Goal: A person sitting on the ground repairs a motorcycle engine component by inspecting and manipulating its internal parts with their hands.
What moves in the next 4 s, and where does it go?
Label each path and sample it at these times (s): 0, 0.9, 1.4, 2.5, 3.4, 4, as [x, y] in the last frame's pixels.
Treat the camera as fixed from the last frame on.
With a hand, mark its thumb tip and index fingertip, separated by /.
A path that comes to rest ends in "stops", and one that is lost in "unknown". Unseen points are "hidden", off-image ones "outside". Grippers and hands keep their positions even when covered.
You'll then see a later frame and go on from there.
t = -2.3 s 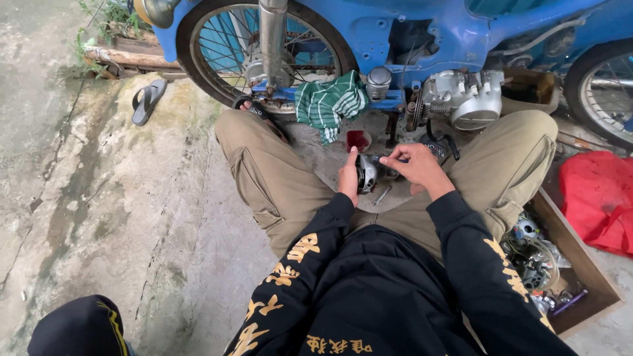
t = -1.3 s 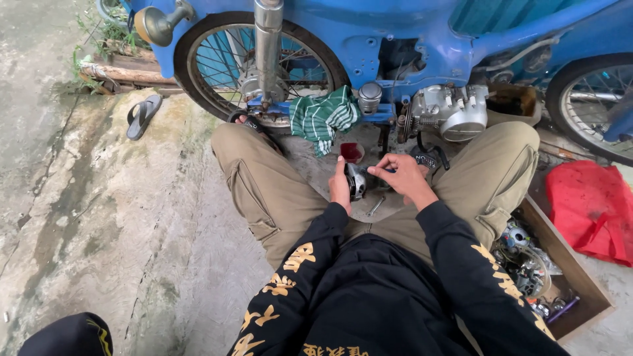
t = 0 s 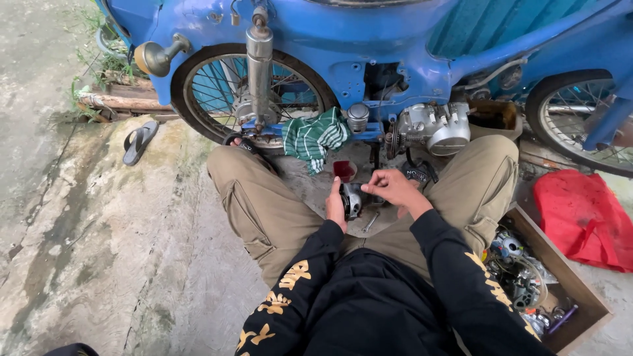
silver metal engine cover: [351, 202] [356, 207] [356, 205] [363, 208] [353, 201] [355, 199]
left hand: [340, 171]/[345, 184] [346, 180]/[349, 195] [348, 175]/[349, 191] [358, 176]/[360, 186] [345, 176]/[358, 185] [345, 177]/[357, 185]

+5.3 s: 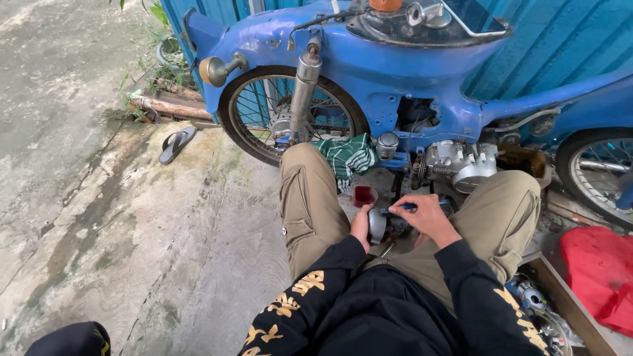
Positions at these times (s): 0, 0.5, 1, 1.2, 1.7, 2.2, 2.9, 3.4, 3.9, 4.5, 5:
small blue-handled brush: [407, 207] [401, 210] [400, 212] [405, 211] [407, 216] stops
right hand: [393, 211]/[394, 207] [387, 215]/[390, 213] [386, 218]/[387, 215] [391, 215]/[392, 214] [392, 223]/[394, 218] [392, 222]/[396, 215] [389, 224]/[391, 219] [386, 225]/[388, 220] [388, 226]/[390, 222] [392, 220]/[395, 217] [389, 224]/[391, 221]

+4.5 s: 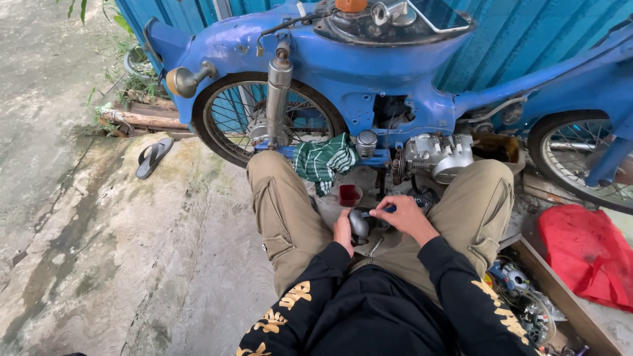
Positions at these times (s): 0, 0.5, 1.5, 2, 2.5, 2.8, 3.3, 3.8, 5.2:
silver metal engine cover: [359, 225] [358, 225] [358, 225] [359, 226] [362, 225] [363, 226] [366, 227] [363, 227] [371, 230]
left hand: [352, 203]/[353, 211] [352, 202]/[354, 210] [348, 199]/[345, 209] [351, 198]/[342, 212] [355, 199]/[348, 210] [359, 200]/[355, 211] [362, 202]/[359, 212] [357, 199]/[360, 210] [360, 208]/[370, 219]

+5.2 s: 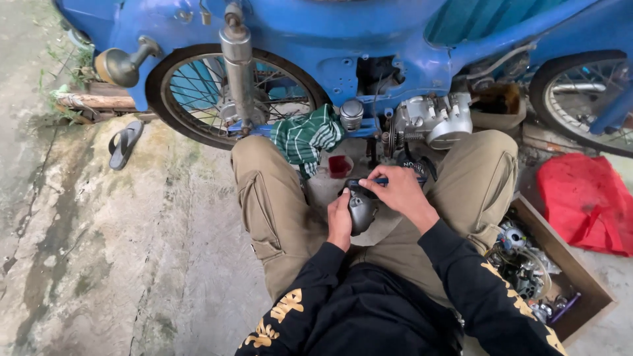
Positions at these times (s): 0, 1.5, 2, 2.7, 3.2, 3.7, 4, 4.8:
silver metal engine cover: [360, 211] [355, 213] [349, 227] [345, 217] [344, 216] [350, 221] stops
small blue-handled brush: [382, 181] [381, 176] [377, 197] stops
left hand: [347, 189]/[359, 199] [338, 196]/[355, 202] [335, 203]/[349, 213] [334, 194]/[342, 201] [330, 193]/[339, 198] [339, 199]/[348, 207] [335, 201]/[345, 211] [333, 199]/[343, 210]
right hand: [364, 185]/[370, 183] [367, 178]/[374, 175] [359, 201]/[365, 199] [352, 196]/[356, 196] [353, 195]/[357, 193] [358, 199]/[358, 197] [355, 202]/[357, 199] [358, 200]/[362, 198]

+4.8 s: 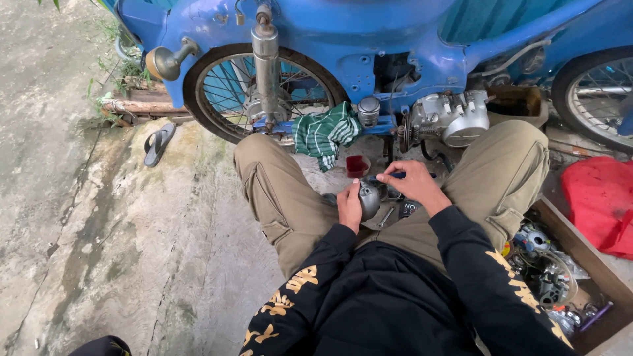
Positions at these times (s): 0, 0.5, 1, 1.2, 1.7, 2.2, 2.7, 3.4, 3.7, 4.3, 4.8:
small blue-handled brush: [396, 175] [393, 177] [393, 177] [395, 177] [395, 178] [399, 182] [398, 185] [398, 188] [397, 189] stops
right hand: [381, 178]/[385, 176] [378, 183]/[380, 178] [378, 179]/[379, 180] [381, 181]/[381, 180] [381, 182]/[381, 181] [383, 186]/[385, 184] [380, 190]/[383, 188] [381, 192]/[388, 189] [380, 195]/[385, 191] [380, 196]/[384, 194] [380, 199]/[382, 196]

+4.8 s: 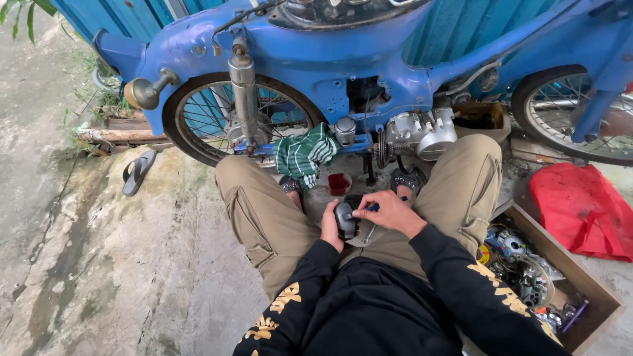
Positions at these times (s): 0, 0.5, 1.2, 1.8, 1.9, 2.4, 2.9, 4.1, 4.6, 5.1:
silver metal engine cover: [345, 220] [344, 218] [335, 213] stops
small blue-handled brush: [372, 209] [371, 207] [367, 207] [365, 206] [362, 212] [364, 208] [366, 203] [365, 199] [368, 208] [359, 206]
left hand: [338, 195]/[344, 204] [336, 194]/[341, 204] [321, 191]/[330, 200] [315, 192]/[325, 200] [315, 193]/[325, 201] [316, 195]/[325, 202] [314, 192]/[324, 200] [322, 191]/[334, 195] [322, 197]/[331, 199] [321, 197]/[327, 201]
right hand: [357, 215]/[360, 212] [355, 216]/[358, 211] [353, 217]/[355, 213] [352, 216]/[356, 211] [350, 222]/[353, 216] [352, 218]/[355, 213] [353, 213]/[357, 208] [351, 205]/[353, 201] [356, 215]/[360, 212] [351, 202]/[359, 210]

